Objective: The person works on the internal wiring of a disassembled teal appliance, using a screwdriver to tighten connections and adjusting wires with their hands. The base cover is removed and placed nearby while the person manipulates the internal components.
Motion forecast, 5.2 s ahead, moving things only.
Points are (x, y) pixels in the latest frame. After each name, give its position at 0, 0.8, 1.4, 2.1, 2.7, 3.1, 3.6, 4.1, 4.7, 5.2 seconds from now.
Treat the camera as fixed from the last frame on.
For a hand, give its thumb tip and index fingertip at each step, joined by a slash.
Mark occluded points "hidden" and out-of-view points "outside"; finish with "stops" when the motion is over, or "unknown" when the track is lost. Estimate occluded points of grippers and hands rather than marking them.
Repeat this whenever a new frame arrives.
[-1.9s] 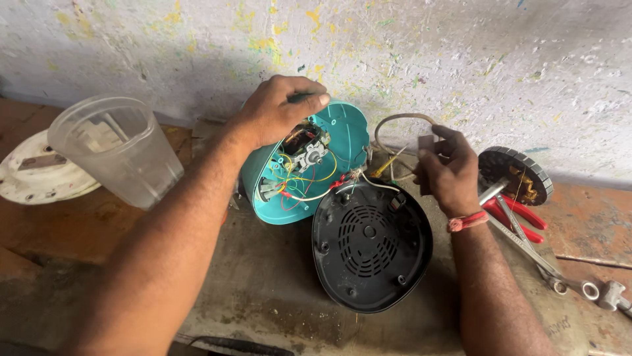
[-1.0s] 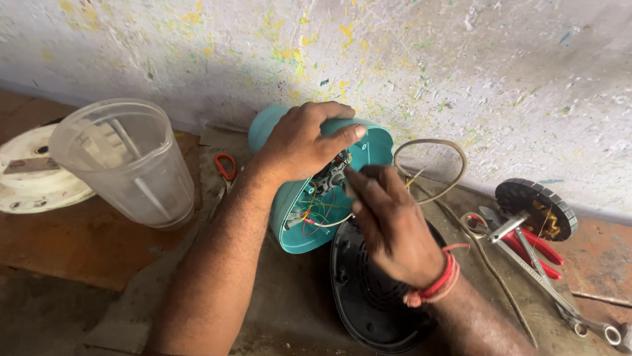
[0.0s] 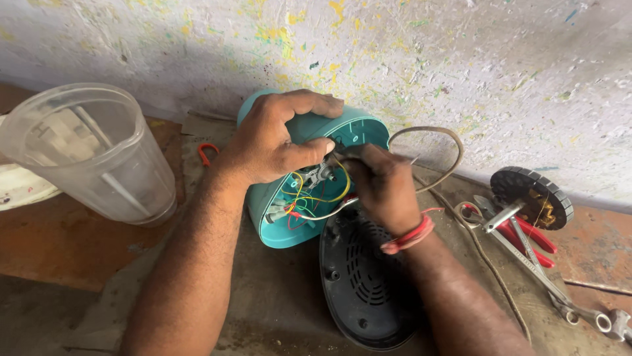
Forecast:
small piece of sandpaper: (339, 155) (337, 157) (344, 158) (341, 159) (344, 164) (339, 158) (341, 168) (346, 158) (338, 157) (348, 157)
right hand: (348, 162)/(344, 156) (340, 162)/(341, 156) (348, 160)/(353, 157) (345, 164)/(348, 162) (343, 166)/(347, 165) (342, 166)/(350, 165) (341, 169)/(348, 170) (353, 166)/(354, 158) (340, 164)/(337, 157) (354, 169)/(350, 162)

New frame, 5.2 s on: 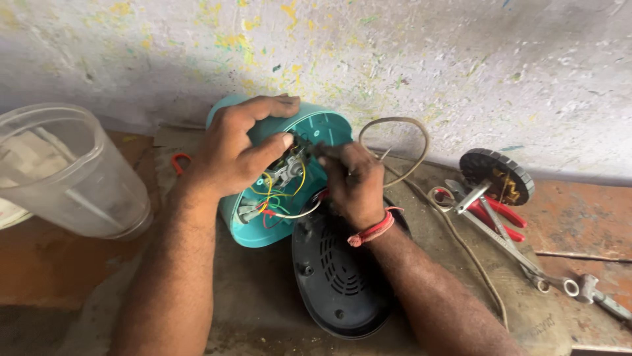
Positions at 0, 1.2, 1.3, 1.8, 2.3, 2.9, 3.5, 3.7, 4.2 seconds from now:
small piece of sandpaper: (314, 150) (308, 154) (307, 155) (315, 165) (310, 153) (321, 147) (339, 145) (312, 149) (307, 147)
right hand: (321, 162)/(316, 155) (316, 166)/(311, 157) (316, 166)/(309, 158) (318, 168)/(314, 161) (320, 166)/(319, 161) (327, 153)/(330, 138) (340, 150)/(338, 143) (315, 160)/(314, 144) (314, 159)/(306, 143)

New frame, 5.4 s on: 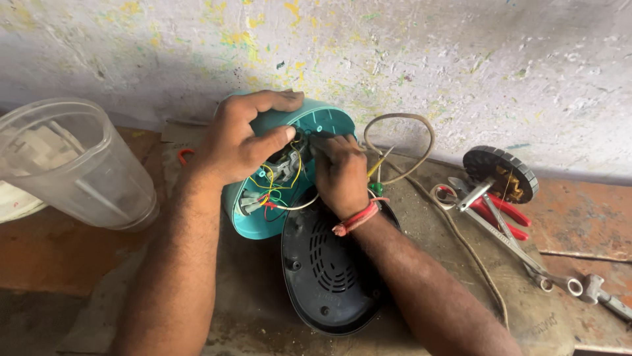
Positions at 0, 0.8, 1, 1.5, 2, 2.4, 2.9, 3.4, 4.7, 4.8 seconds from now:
left hand: (289, 132)/(295, 104) (339, 114)/(344, 105) stops

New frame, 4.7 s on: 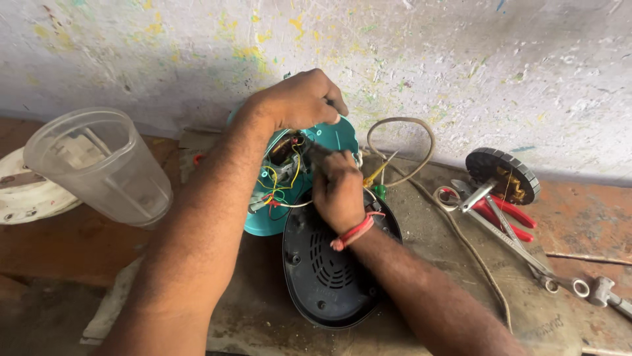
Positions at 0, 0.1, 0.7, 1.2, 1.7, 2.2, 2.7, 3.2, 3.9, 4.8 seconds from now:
small piece of sandpaper: (313, 150) (316, 147) (313, 144) (312, 145) (311, 151) (311, 155) (334, 140) (312, 150) stops
right hand: (321, 166)/(313, 151) (322, 166)/(314, 154) (318, 165)/(310, 149) (319, 164)/(310, 146) (319, 167)/(310, 151) (318, 170)/(313, 163) (336, 154)/(332, 141) (319, 166)/(311, 154) (322, 167)/(313, 159) (315, 162)/(312, 145)

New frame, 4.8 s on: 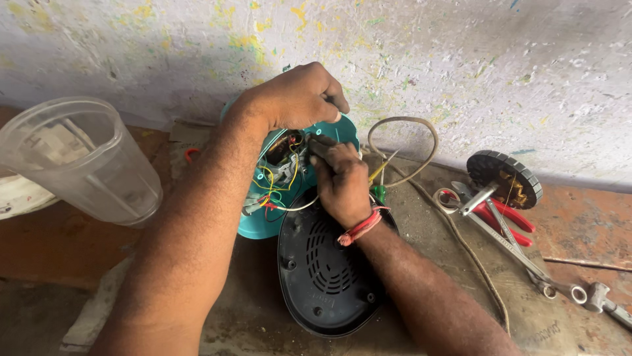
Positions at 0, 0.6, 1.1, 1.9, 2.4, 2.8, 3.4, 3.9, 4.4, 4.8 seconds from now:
small piece of sandpaper: (314, 144) (309, 160) (316, 161) (317, 159) (311, 153) (306, 150) (320, 154) (313, 150) (313, 155) (324, 151)
right hand: (317, 160)/(313, 143) (319, 177)/(306, 164) (324, 170)/(314, 157) (327, 175)/(314, 164) (327, 165)/(313, 153) (310, 152)/(316, 147) (322, 159)/(330, 158) (314, 153)/(325, 155) (312, 159)/(323, 159) (323, 154)/(326, 153)

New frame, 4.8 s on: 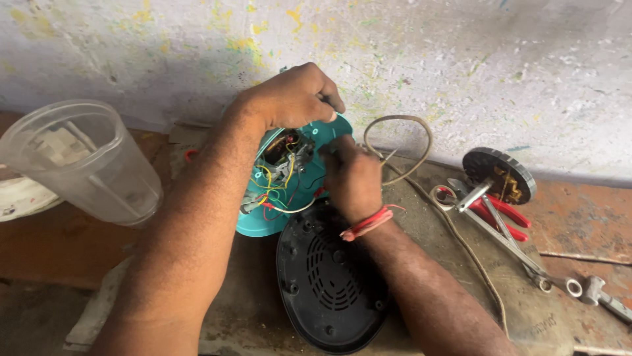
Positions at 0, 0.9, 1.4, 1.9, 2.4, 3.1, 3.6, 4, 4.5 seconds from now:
small piece of sandpaper: (324, 151) (310, 151) (315, 156) (309, 151) (311, 159) (310, 156) (339, 143) (324, 151) (313, 147)
right hand: (323, 154)/(326, 153) (315, 159)/(319, 158) (316, 158)/(322, 156) (312, 160)/(320, 159) (314, 161)/(319, 159) (312, 159)/(320, 159) (342, 151)/(342, 146) (330, 157)/(330, 151) (317, 163)/(316, 147)

